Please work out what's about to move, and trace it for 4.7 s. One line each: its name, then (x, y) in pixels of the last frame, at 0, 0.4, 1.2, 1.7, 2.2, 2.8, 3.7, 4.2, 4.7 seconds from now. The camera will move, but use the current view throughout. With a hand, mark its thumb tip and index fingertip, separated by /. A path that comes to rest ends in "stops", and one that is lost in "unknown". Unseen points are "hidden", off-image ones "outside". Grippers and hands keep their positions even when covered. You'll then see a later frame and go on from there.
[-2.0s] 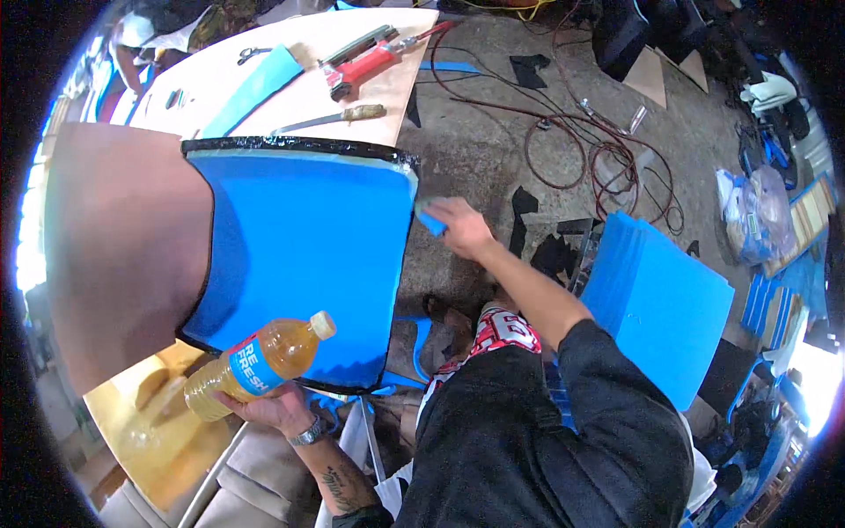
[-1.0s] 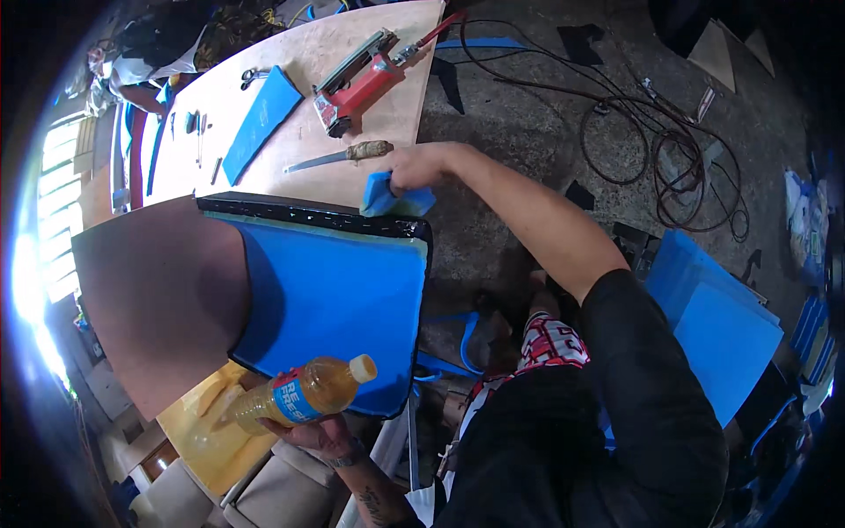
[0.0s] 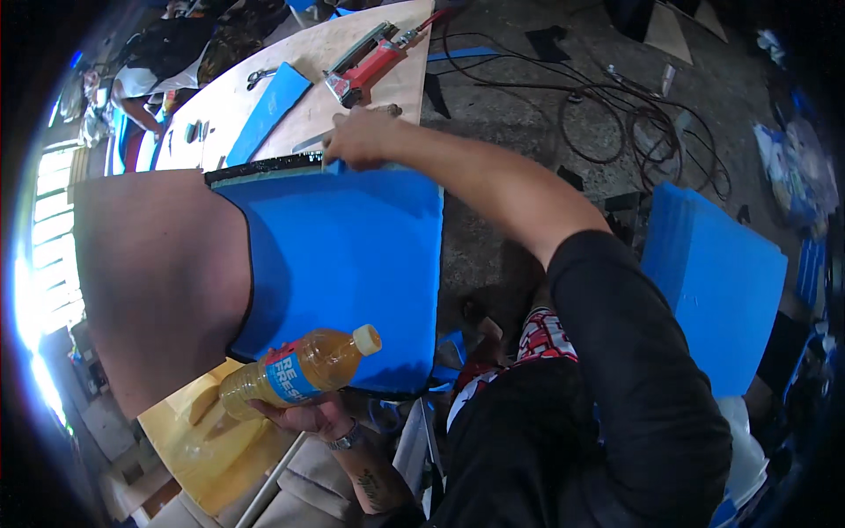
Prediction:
plastic bottle of amber glue: (296, 374) (290, 384) (320, 345) (334, 364) (299, 402) (297, 344) (277, 356) stops
folded blue foam glue applicator: (335, 160) (478, 176) (482, 302) (449, 333) (409, 377) (487, 301) (445, 305) (448, 259) (444, 297)
left hand: (250, 404)/(268, 353) (248, 410)/(262, 364) (260, 381)/(275, 318) (277, 405)/(275, 320) (248, 432)/(254, 367) (256, 361)/(269, 324) (240, 374)/(247, 336) (241, 381)/(255, 341) (243, 380)/(247, 336)
right hand: (361, 159)/(333, 158) (486, 193)/(469, 170) (484, 309)/(478, 285) (459, 342)/(451, 311) (419, 386)/(412, 358) (486, 315)/(490, 283) (454, 308)/(443, 294) (455, 273)/(447, 256) (449, 315)/(441, 293)

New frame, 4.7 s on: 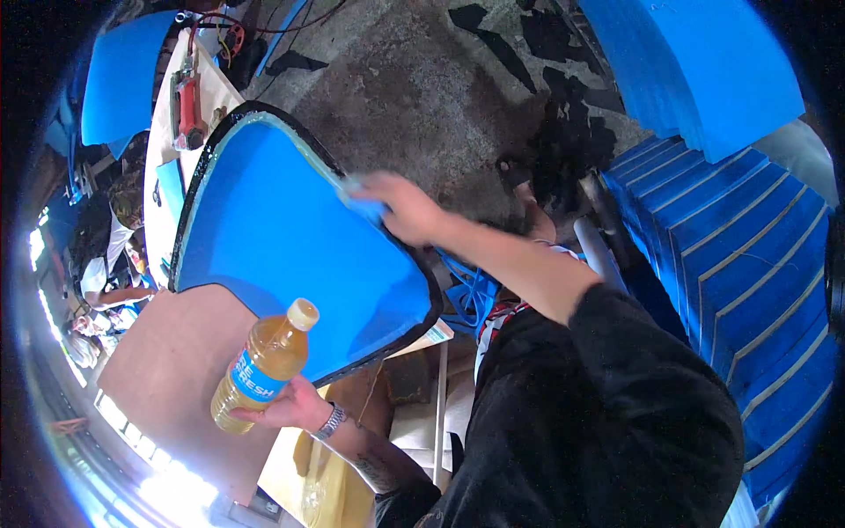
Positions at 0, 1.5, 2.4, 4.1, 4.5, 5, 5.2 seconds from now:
plastic bottle of amber glue: (261, 371) (266, 370) (269, 460) (284, 402) (289, 400) (289, 406) (288, 408)
folded blue foam glue applicator: (362, 201) (396, 238) (418, 362) (415, 244) (422, 272) (426, 350) (416, 275)
left hand: (231, 410)/(231, 371) (233, 416)/(229, 369) (236, 506)/(207, 439) (262, 442)/(258, 399) (265, 441)/(263, 397) (269, 446)/(265, 402) (267, 451)/(261, 407)
right hand: (388, 213)/(352, 199) (415, 257)/(393, 231) (431, 372)/(408, 339) (436, 263)/(411, 249) (432, 285)/(413, 266) (440, 339)/(415, 323) (432, 301)/(418, 281)

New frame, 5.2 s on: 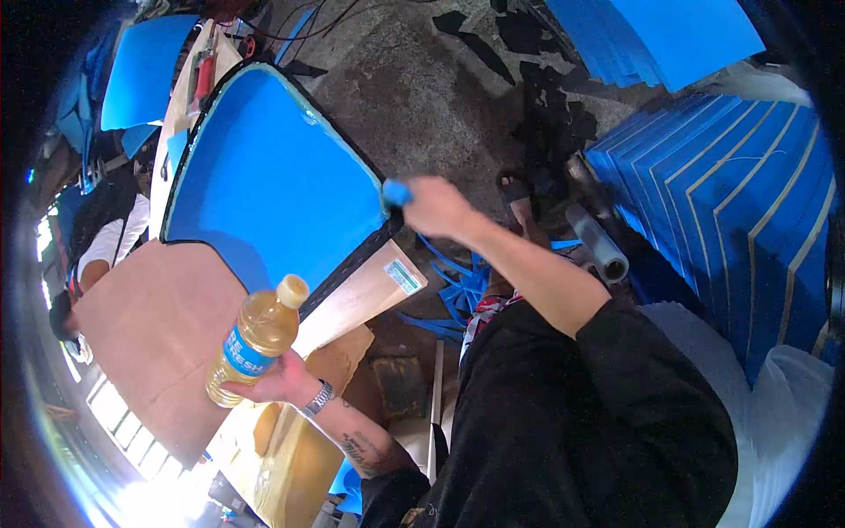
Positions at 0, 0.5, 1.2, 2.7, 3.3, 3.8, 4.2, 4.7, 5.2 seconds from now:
plastic bottle of amber glue: (255, 345) (257, 349) (245, 338) (200, 439) (361, 470) (411, 448) (413, 441) stops
folded blue foam glue applicator: (395, 194) (379, 189) (398, 195) (259, 345) (292, 350) (262, 355) (264, 349) stops
left hand: (222, 386)/(227, 344) (223, 389)/(226, 346) (212, 372)/(218, 334) (188, 458)/(184, 443) (371, 502)/(357, 477) (437, 481)/(413, 461) (437, 472)/(412, 451) stops
right hand: (410, 219)/(398, 204) (396, 206)/(388, 191) (407, 208)/(397, 191) (257, 344)/(246, 338) (286, 350)/(273, 341) (256, 343)/(257, 357) (256, 340)/(261, 351) (269, 333)/(274, 348) (267, 330)/(268, 347)

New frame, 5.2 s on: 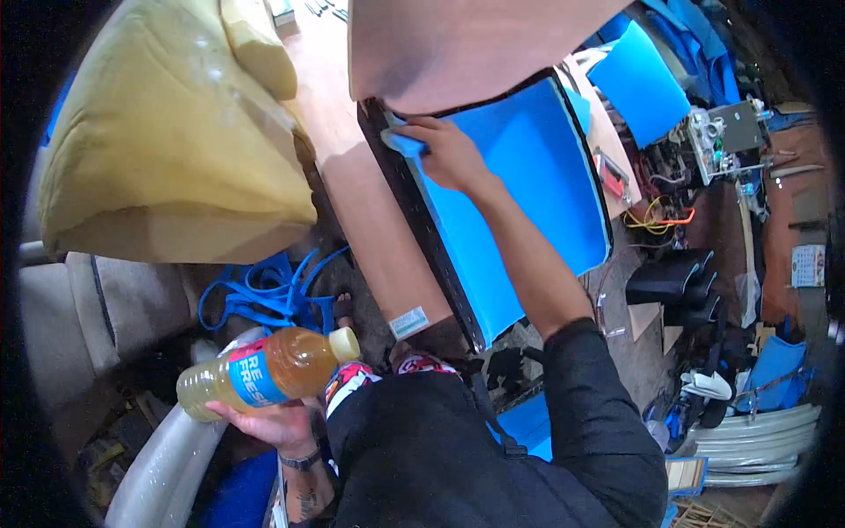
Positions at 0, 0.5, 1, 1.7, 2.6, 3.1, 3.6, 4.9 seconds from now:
plastic bottle of amber glue: (265, 372) (282, 368) (420, 247) (573, 185) (436, 216) (314, 363) (287, 372) (340, 356)
folded blue foam glue applicator: (403, 143) (425, 222) (504, 288) (519, 293) (489, 310) (513, 328) (477, 330) (487, 334)
left hand: (210, 404)/(231, 353) (218, 411)/(235, 351) (367, 250)/(387, 172) (630, 151)/(582, 99) (411, 190)/(404, 131) (256, 401)/(271, 340) (232, 405)/(250, 357) (268, 365)/(302, 325)
right hand: (431, 162)/(403, 140) (449, 243)/(422, 220) (515, 294)/(507, 270) (531, 301)/(520, 273) (502, 315)/(491, 288) (527, 334)/(511, 294) (490, 330)/(467, 316) (495, 357)/(487, 337)

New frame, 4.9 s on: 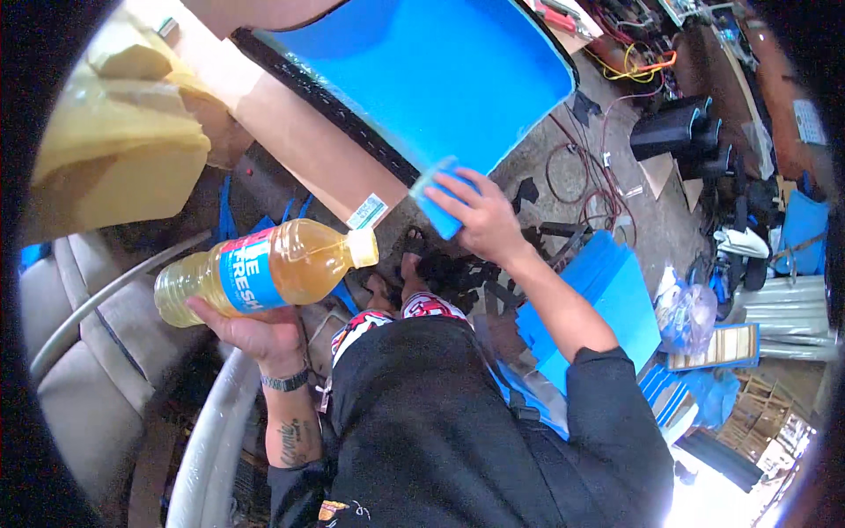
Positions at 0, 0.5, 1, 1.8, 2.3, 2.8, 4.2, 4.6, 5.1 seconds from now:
plastic bottle of amber glue: (261, 271) (294, 170) (313, 71) (286, 84) (234, 206) (228, 231) (303, 360) (352, 377) (380, 313)
folded blue foam glue applicator: (442, 197) (472, 209) (430, 188) (419, 192) (444, 211) (485, 231) (371, 66) (316, 85) (491, 105)
left hand: (187, 303)/(216, 253) (195, 173)/(250, 118) (230, 21)/outside (219, 32)/(264, 17) (154, 229)/(199, 164) (154, 262)/(193, 199) (281, 430)/(262, 376) (346, 457)/(309, 398) (371, 402)/(327, 332)
right hand: (465, 222)/(440, 200) (477, 216)/(472, 185) (448, 195)/(437, 172) (443, 198)/(426, 176) (461, 231)/(441, 207) (494, 244)/(475, 226) (389, 74)/(362, 65) (330, 66)/(303, 65) (499, 99)/(475, 98)

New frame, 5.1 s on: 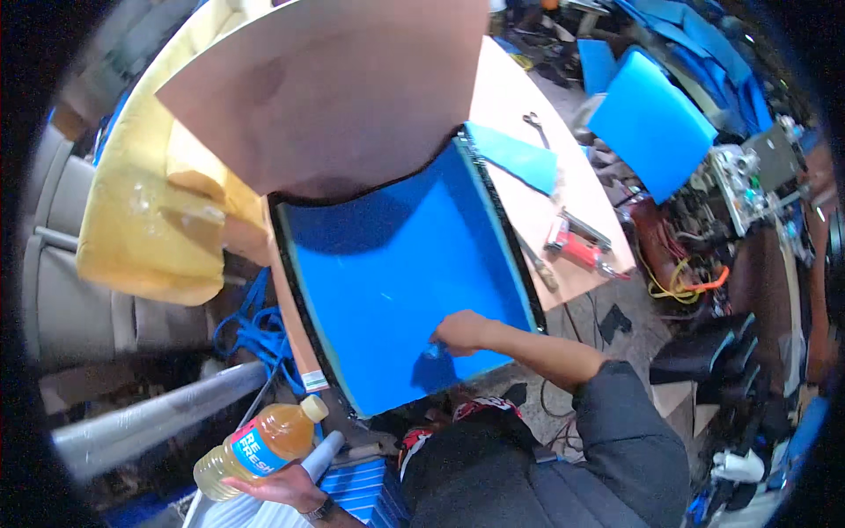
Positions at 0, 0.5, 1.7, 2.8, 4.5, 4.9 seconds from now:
plastic bottle of amber glue: (257, 449) (301, 408) (411, 437) (387, 177) (367, 155) (356, 152)
folded blue foam glue applicator: (437, 346) (574, 232) (516, 163) (523, 157) stops
left hand: (223, 478)/(229, 437) (257, 438)/(270, 394) (392, 484)/(373, 440) (407, 425)/(330, 407) (394, 474)/(375, 476) (397, 472)/(381, 475)
right hand: (450, 341)/(434, 331) (587, 239)/(589, 236) (534, 167)/(531, 162) (369, 194)/(379, 172) (381, 181)/(389, 140) (374, 180)/(381, 140)

